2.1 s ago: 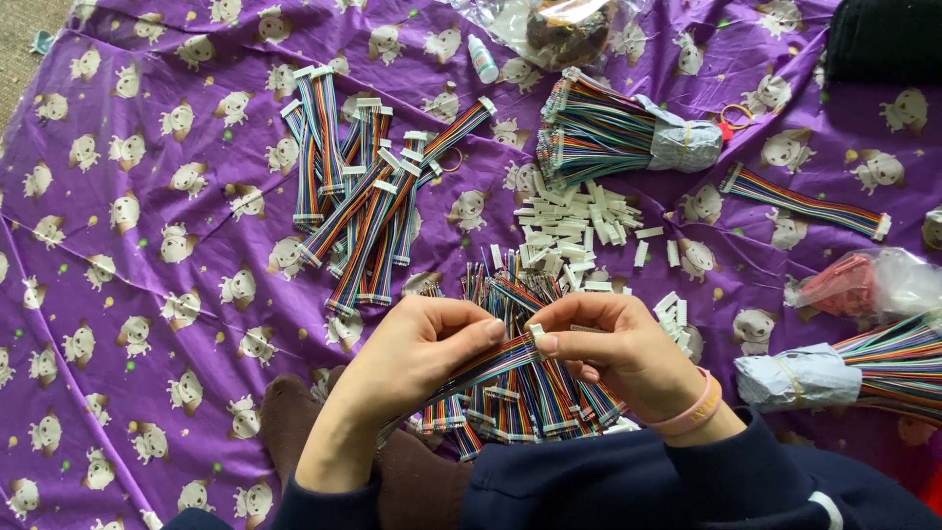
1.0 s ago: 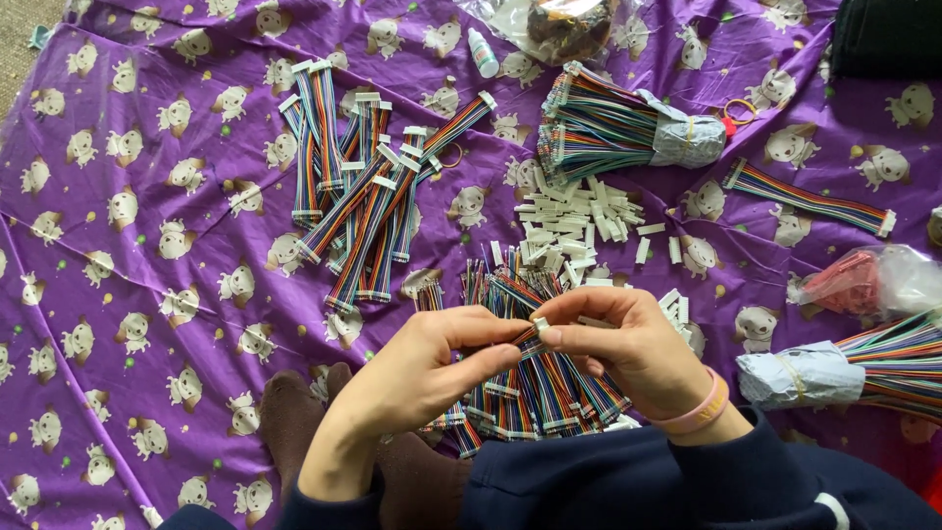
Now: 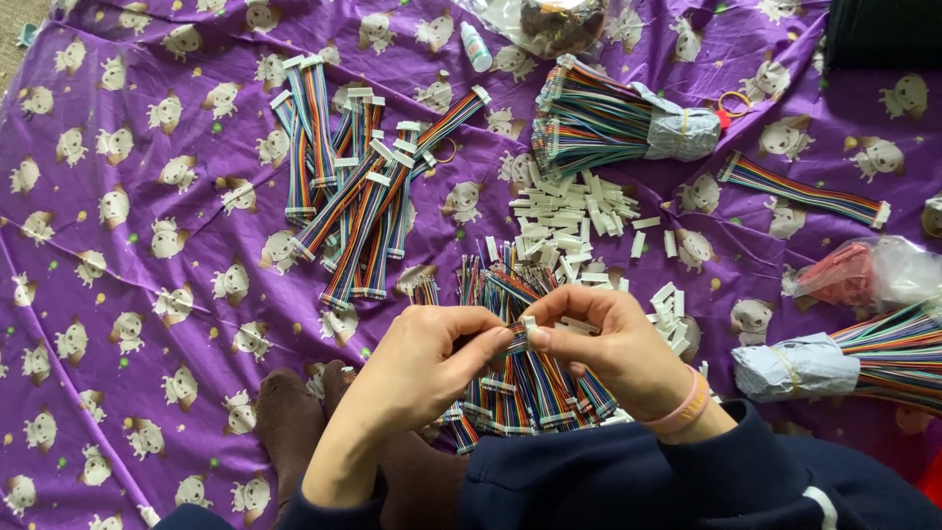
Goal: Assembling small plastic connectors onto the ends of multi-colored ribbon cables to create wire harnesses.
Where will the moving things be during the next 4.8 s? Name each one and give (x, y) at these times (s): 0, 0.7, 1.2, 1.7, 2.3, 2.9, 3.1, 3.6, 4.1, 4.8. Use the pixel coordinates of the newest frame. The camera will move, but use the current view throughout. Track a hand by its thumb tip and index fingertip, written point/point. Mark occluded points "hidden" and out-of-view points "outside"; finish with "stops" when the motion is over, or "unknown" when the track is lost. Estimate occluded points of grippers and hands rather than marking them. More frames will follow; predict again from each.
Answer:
rainbow ribbon cable: (471, 356) (448, 361) (448, 359) (443, 362) (444, 354) (453, 358) (453, 353) (449, 360) (450, 365) (444, 353)
left hand: (502, 339)/(501, 360) (508, 343)/(500, 362) (491, 332)/(505, 345) (506, 331)/(495, 347) (502, 340)/(490, 362) (513, 338)/(503, 355) (518, 344)/(504, 353) (510, 348)/(504, 355) (502, 356)/(496, 364) (506, 331)/(502, 339)

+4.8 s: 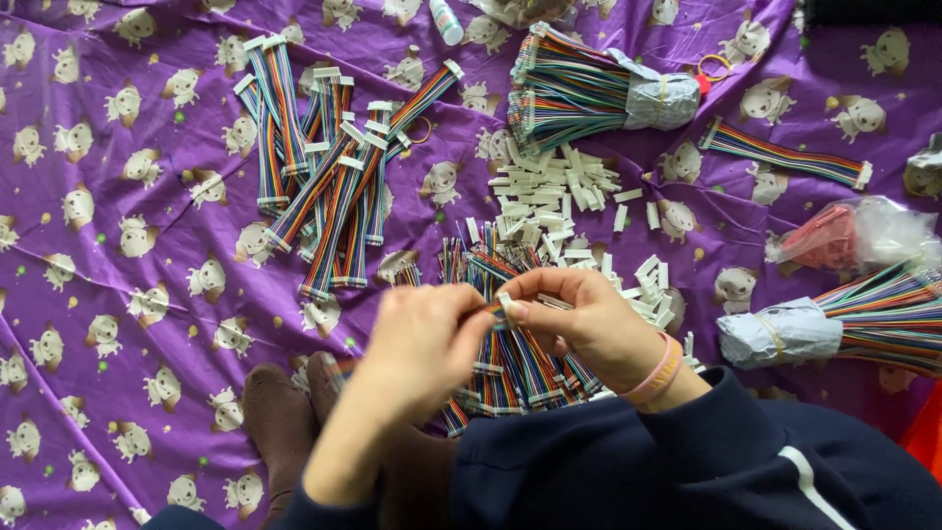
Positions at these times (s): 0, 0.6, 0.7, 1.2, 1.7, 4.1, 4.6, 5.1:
rainbow ribbon cable: (424, 342) (310, 207) stops
small white plastic connector: (506, 306) (245, 199) stops
rainbow ribbon cable: hidden hidden (509, 340) (498, 320) (507, 278) (534, 250) (515, 281) (484, 248)
left hand: (487, 316)/(485, 325) (503, 339)/(475, 352) (515, 337)/(479, 369) (502, 307)/(544, 307) (485, 270)/(520, 258) (495, 458)/(449, 432) (516, 298)/(554, 284) (519, 295)/(530, 260)
right hand: (516, 306)/(505, 298) (551, 278)/(530, 266) (527, 305)/(540, 341) (515, 398)/(548, 409) (517, 324)/(538, 353) (543, 282)/(557, 310) (552, 356)/(562, 374) (527, 315)/(517, 340)

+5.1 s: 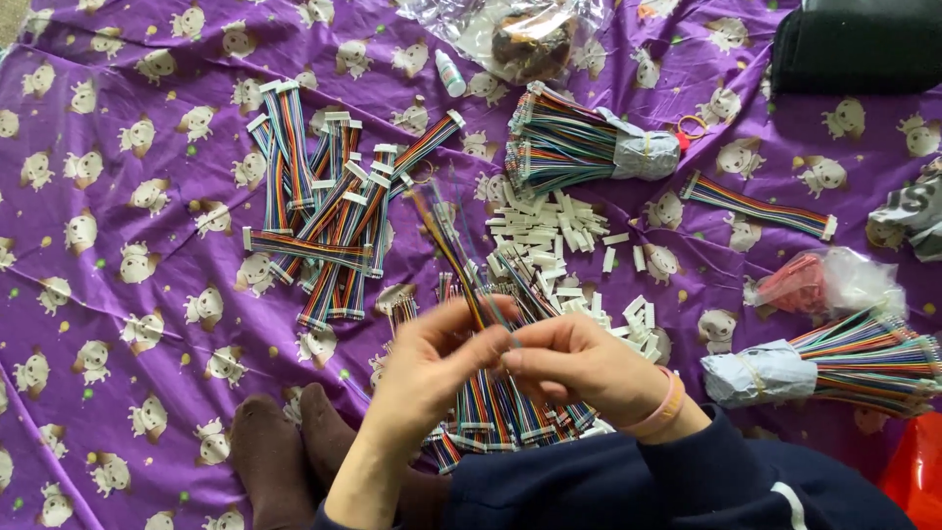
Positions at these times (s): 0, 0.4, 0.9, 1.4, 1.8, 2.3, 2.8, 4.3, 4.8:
rainbow ribbon cable: (474, 294) (484, 289) (478, 313) (448, 368) (505, 407) (498, 391) (498, 395) (487, 396) (470, 388)
left hand: (506, 340)/(516, 307) (513, 333)/(530, 318) (477, 309)/(501, 303) (433, 287)/(453, 274) (526, 352)/(545, 360) (521, 344)/(538, 346) (524, 349)/(542, 347) (524, 335)/(538, 342) (509, 327)/(521, 336)
right hand: (513, 359)/(502, 382) (518, 355)/(530, 381) (502, 369)/(523, 397) (499, 401)/(488, 411) (531, 329)/(513, 333) (523, 331)/(514, 323) (522, 341)/(514, 335) (532, 305)/(522, 311) (549, 305)/(514, 276)

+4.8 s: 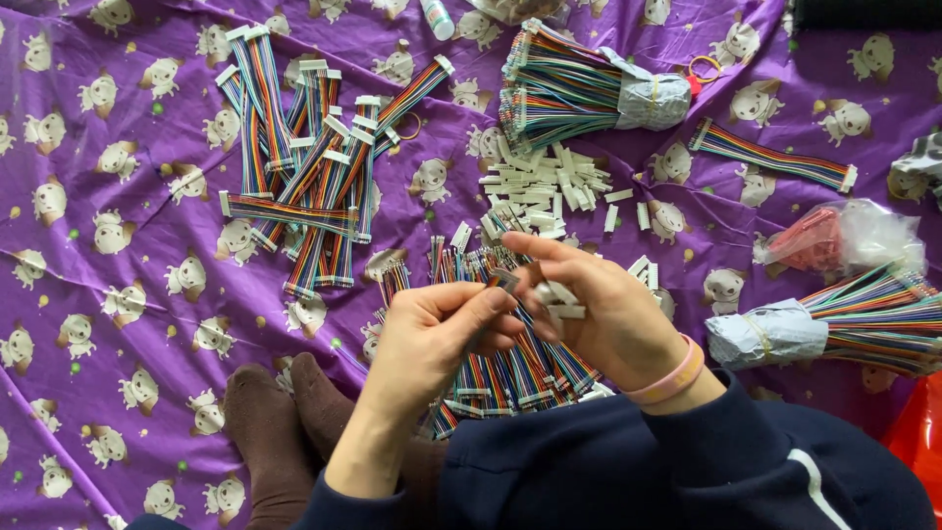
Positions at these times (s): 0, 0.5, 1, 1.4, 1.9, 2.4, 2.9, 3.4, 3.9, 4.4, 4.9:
rainbow ribbon cable: (462, 358) (448, 371) (453, 380) (443, 379) (440, 379) (432, 372) (432, 374) (427, 375) (432, 371) (430, 371) (422, 362)
handful of white plastic connectors: (559, 300) (560, 338) hidden hidden hidden hidden hidden (559, 307) (565, 306) (561, 306) (551, 311)
left hand: (502, 292)/(516, 301) (500, 320)/(512, 335) (515, 346)/(523, 355) (496, 349)/(504, 361) (496, 347)/(501, 365) (487, 334)/(494, 355) (491, 341)/(496, 359) (486, 344)/(493, 360) (494, 344)/(495, 361) (485, 339)/(492, 356) (481, 337)/(491, 352)
right hand: (545, 267)/(508, 236) (525, 297)/(508, 288) (522, 322)/(492, 301) (533, 320)/(512, 310) (531, 322)/(510, 312) (527, 323)/(503, 294) (524, 323)/(505, 297) (516, 327)/(497, 300) (520, 328)/(503, 299) (512, 328)/(501, 302) (501, 332)/(491, 303)

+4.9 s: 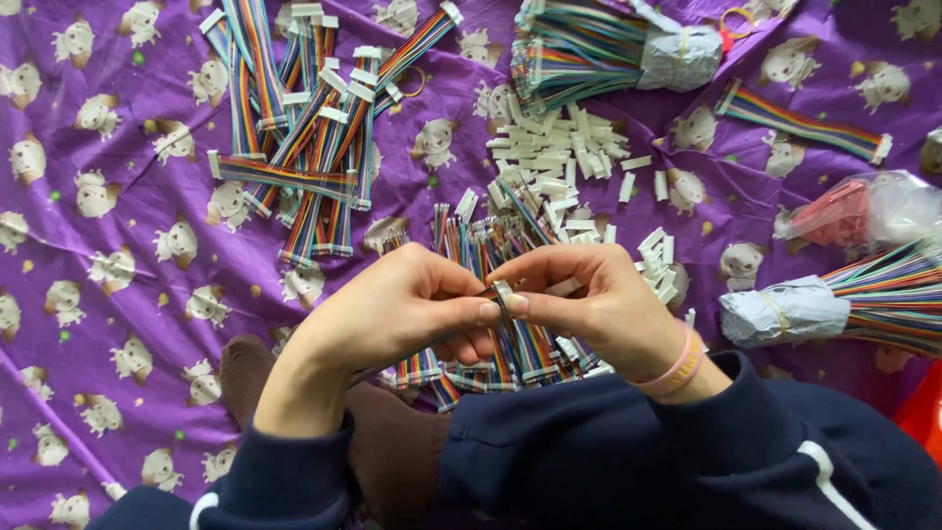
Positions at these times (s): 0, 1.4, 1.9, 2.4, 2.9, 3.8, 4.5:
rainbow ribbon cable: (427, 339) (401, 321) (414, 326) (420, 315) (377, 255) (290, 136) (290, 136)
small white plastic connector: (503, 294) (502, 290) (510, 279) (508, 271) (436, 209) (264, 63) (264, 63)
rainbow ribbon cable: hidden hidden hidden hidden hidden (482, 300) (452, 227)
left hand: (489, 314)/(498, 329) (474, 303)/(486, 320) (481, 304)/(489, 320) (478, 299)/(488, 303) (374, 190)/(375, 157) (483, 324)/(477, 293) (482, 261)/(470, 280)
right hand: (510, 308)/(500, 278) (512, 298)/(505, 282) (523, 283)/(515, 264) (518, 280)/(511, 264) (539, 272)/(533, 268) (537, 274)/(528, 314) (496, 336)/(500, 360)

